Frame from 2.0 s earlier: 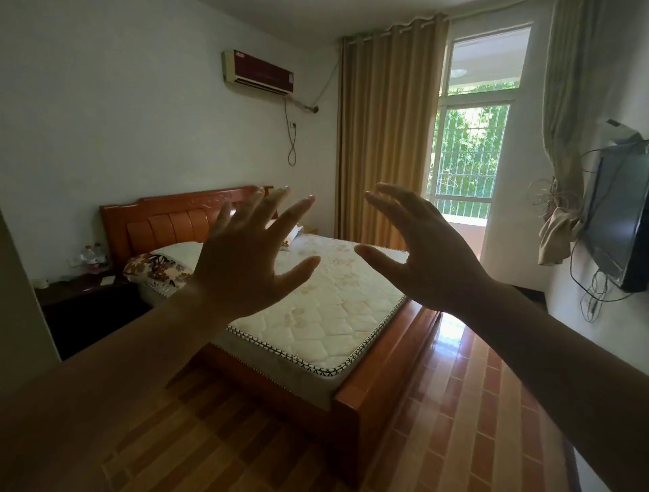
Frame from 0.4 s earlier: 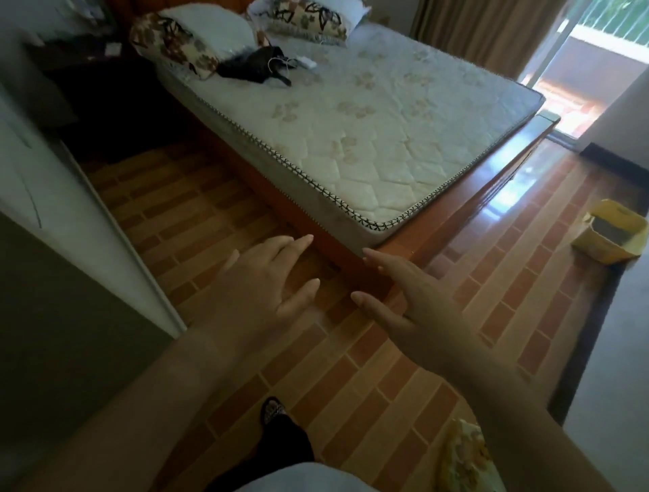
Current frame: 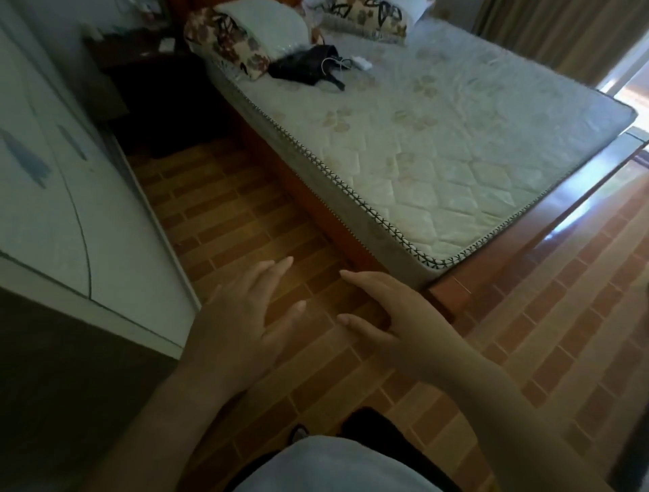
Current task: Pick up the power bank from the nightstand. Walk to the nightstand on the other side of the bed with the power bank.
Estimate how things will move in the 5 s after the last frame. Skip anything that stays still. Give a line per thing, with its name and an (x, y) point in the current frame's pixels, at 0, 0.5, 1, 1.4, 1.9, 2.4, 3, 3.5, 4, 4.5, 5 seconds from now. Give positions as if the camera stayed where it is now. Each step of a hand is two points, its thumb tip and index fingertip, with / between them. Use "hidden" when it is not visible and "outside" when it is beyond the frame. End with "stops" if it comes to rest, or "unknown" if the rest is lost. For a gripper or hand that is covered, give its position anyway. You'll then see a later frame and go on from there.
left hand: (306, 302)/(295, 251) (308, 130)/(301, 116) (239, 53)/(233, 54) outside/(165, 2) outside outside outside (145, 29)/(144, 31) (145, 34)/(144, 34) stops
right hand: (340, 319)/(335, 265) (326, 136)/(323, 123) (254, 45)/(248, 43) outside outside outside outside (168, 41)/(159, 35) (161, 48)/(158, 41) (165, 49)/(163, 45) (161, 48)/(163, 45)

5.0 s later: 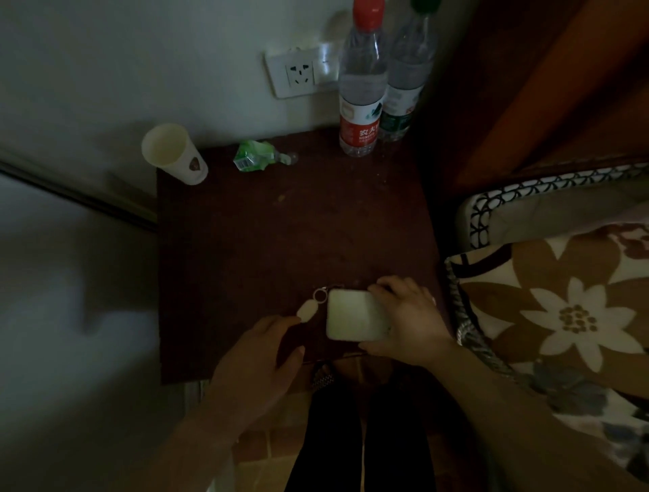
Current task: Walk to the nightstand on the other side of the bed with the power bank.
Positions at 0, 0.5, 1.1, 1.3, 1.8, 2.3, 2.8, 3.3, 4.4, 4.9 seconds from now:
pale phone-shaped power bank with charm: (373, 315) (442, 366) hidden hidden hidden hidden hidden hidden hidden hidden
left hand: (305, 341)/(303, 308) (364, 363)/(368, 306) unknown
right hand: (361, 346)/(368, 286) (419, 421)/(460, 321) unknown

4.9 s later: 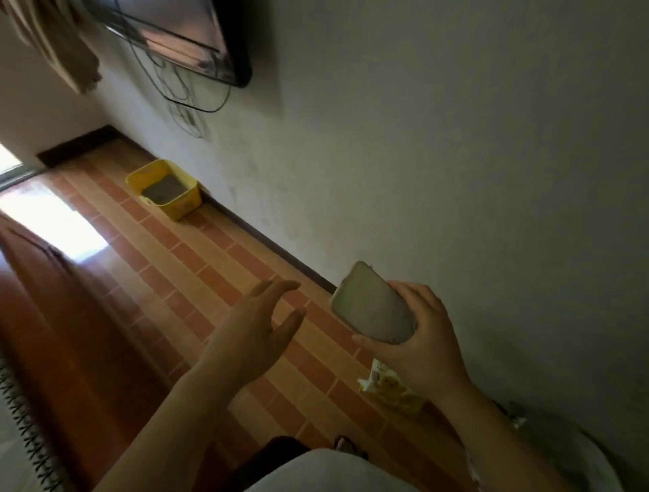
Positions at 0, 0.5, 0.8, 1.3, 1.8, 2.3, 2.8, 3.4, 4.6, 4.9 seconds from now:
pale phone-shaped power bank with charm: (375, 306) (212, 205) (115, 148) (62, 97) outside outside outside outside outside outside
left hand: (307, 312)/(303, 278) (166, 232)/(162, 215) (69, 172)/(65, 163) (20, 107)/(16, 102) outside outside outside outside outside outside
right hand: (354, 339)/(382, 280) (199, 230)/(214, 189) (104, 165)/(119, 136) (51, 106)/(67, 90) outside outside outside outside outside outside

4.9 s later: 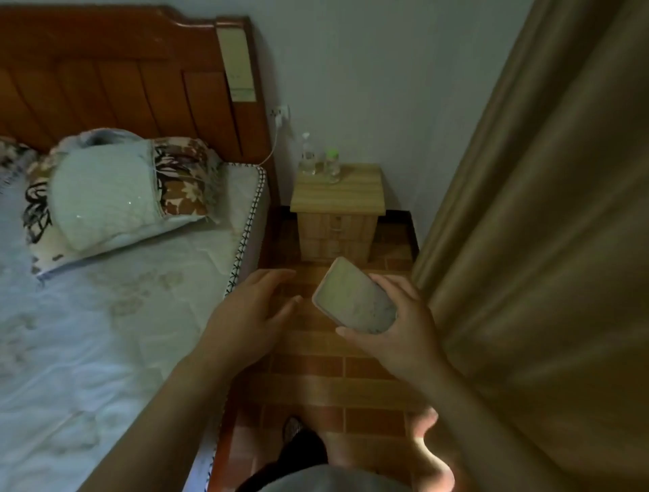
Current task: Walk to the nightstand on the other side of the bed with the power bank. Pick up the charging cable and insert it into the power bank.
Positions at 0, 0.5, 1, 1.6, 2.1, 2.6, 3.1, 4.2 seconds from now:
pale phone-shaped power bank with charm: (356, 298) (316, 170) (289, 117) (224, 102) (192, 109) (173, 121) (171, 133) (252, 76)
white charging cable: (262, 162) (262, 162) (262, 162) (262, 162) (262, 162) (262, 162) (199, 213) (262, 147)
left hand: (301, 295)/(298, 268) (281, 161)/(280, 151) (260, 119)/(256, 113) (197, 105)/(194, 102) (160, 114)/(156, 112) (138, 138)/(132, 139) (141, 151)/(137, 155) (229, 78)/(231, 73)
right hand: (336, 333)/(367, 272) (302, 183)/(325, 159) (282, 125)/(293, 112) (218, 108)/(226, 98) (189, 113)/(194, 105) (172, 125)/(174, 119) (170, 136)/(171, 130) (245, 83)/(257, 71)

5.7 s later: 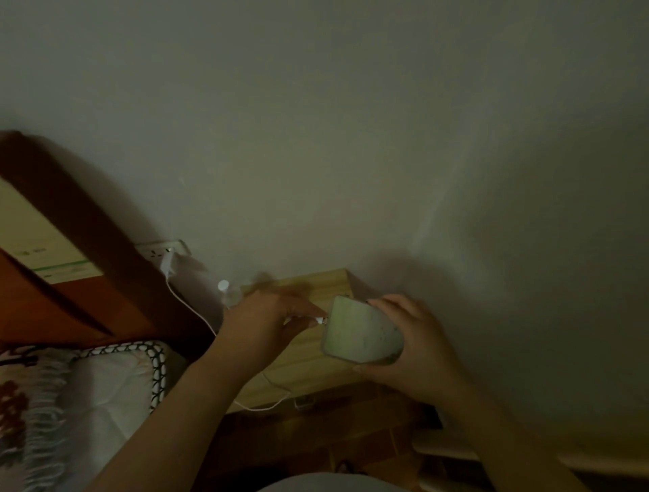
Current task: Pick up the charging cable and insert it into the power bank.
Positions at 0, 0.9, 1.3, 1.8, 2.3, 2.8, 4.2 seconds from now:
pale phone-shaped power bank with charm: (364, 332) (342, 325) (311, 320) (285, 319) (299, 313) (325, 312) (326, 336)
white charging cable: (262, 409) (240, 408) (205, 418) (199, 402) (207, 385) (226, 337) (259, 377)
left hand: (315, 323)/(329, 316) (292, 316)/(301, 308) (268, 310)/(276, 302) (249, 308)/(253, 303) (262, 302)/(271, 297) (293, 312)/(293, 308) (302, 347)/(295, 334)
right hand: (353, 368)/(365, 298) (329, 361)/(344, 293) (296, 355)/(317, 290) (267, 351)/(293, 293) (286, 337)/(308, 284) (324, 332)/(325, 292) (318, 350)/(320, 326)

